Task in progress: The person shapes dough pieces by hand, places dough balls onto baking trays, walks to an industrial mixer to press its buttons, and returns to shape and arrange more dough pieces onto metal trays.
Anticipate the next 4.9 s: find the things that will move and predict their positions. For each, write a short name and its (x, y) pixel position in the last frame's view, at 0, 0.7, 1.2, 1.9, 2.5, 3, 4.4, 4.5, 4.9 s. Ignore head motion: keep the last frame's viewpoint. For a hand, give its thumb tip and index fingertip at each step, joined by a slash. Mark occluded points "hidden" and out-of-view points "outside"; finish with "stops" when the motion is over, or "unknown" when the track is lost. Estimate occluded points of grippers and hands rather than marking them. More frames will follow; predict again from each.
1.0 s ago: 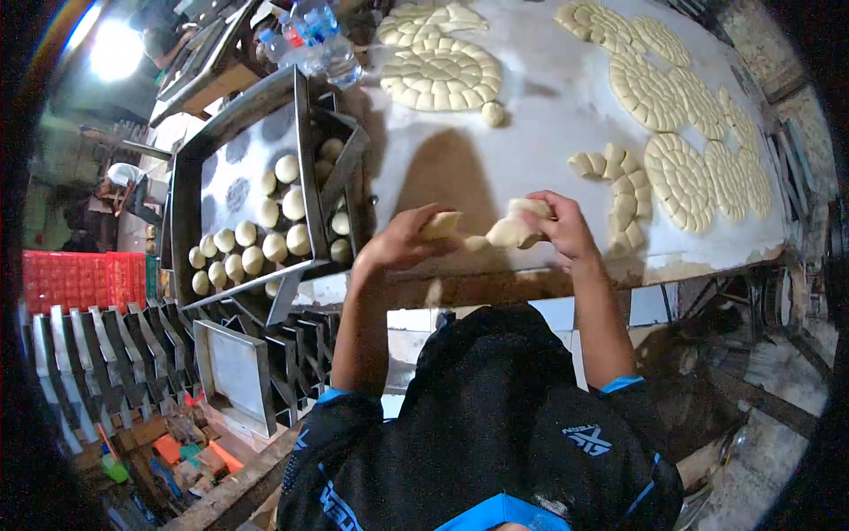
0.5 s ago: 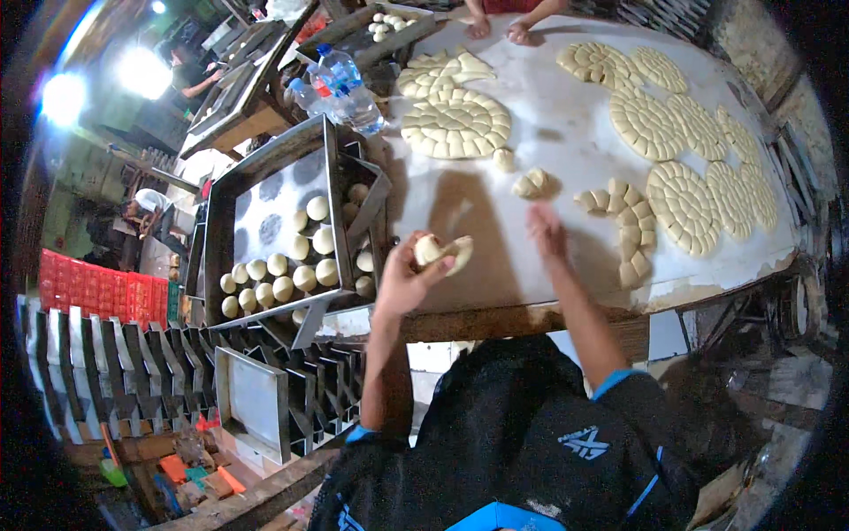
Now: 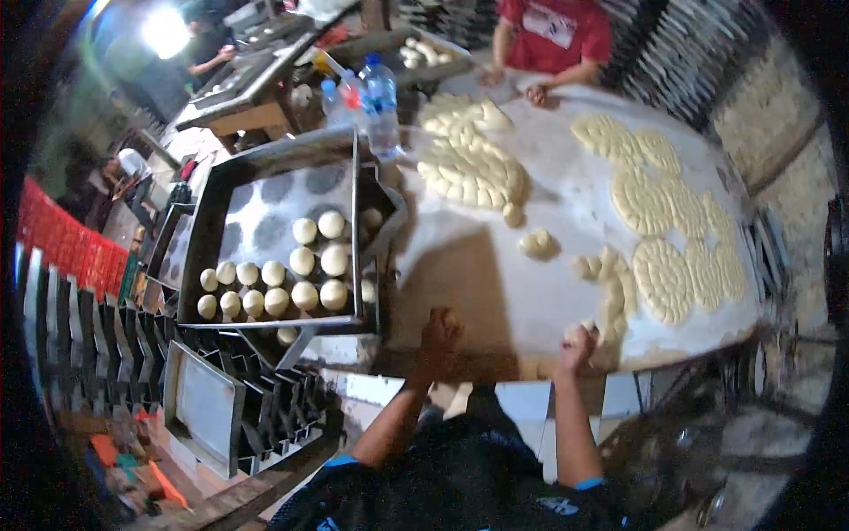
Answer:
small dough ball: (450, 323) hidden hidden hidden (251, 253) stops
small dough ball: (577, 333) hidden hidden hidden (273, 251) (273, 251) (345, 356) (353, 355) (441, 315)
left hand: (466, 328)/(457, 313) (463, 332)/(462, 322) (459, 319)/(457, 306) (453, 374)/(471, 328) (257, 261)/(242, 227) (461, 261)/(468, 243) (314, 381)/(278, 321) (327, 380)/(300, 319) (452, 319)/(442, 298)
right hand: (577, 325)/(579, 320) (527, 344)/(528, 333) (535, 320)/(537, 315) (539, 281)/(537, 290) (337, 225)/(334, 210) (523, 320)/(524, 317) (322, 374)/(311, 360) (339, 362)/(331, 354) (498, 361)/(500, 347)

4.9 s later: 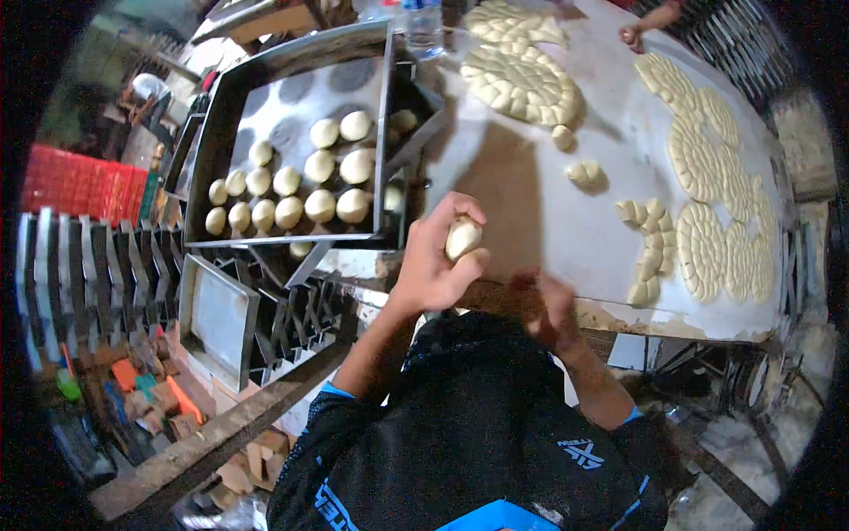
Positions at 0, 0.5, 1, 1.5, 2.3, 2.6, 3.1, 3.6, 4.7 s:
small dough ball: (463, 239) hidden hidden hidden hidden (271, 155) stops
clump of cut dough pieces: (582, 173) (582, 173) (582, 173) (582, 173) (582, 173) (564, 173) (550, 191) (408, 287) hidden
left hand: (475, 251)/(466, 225) (519, 211)/(508, 191) (498, 199)/(495, 191) (503, 222)/(505, 214) (296, 143)/(283, 113) (357, 208)/(346, 189) (495, 235)/(486, 218) (448, 275)/(436, 246) (521, 236)/(518, 220)
right hand: (520, 299)/(524, 284) (560, 262)/(562, 264) (552, 238)/(555, 240) (560, 215)/(563, 218) (592, 199)/(605, 195) (581, 171)/(594, 160) (552, 182)/(564, 172) (474, 266)/(480, 240) (533, 254)/(534, 248)

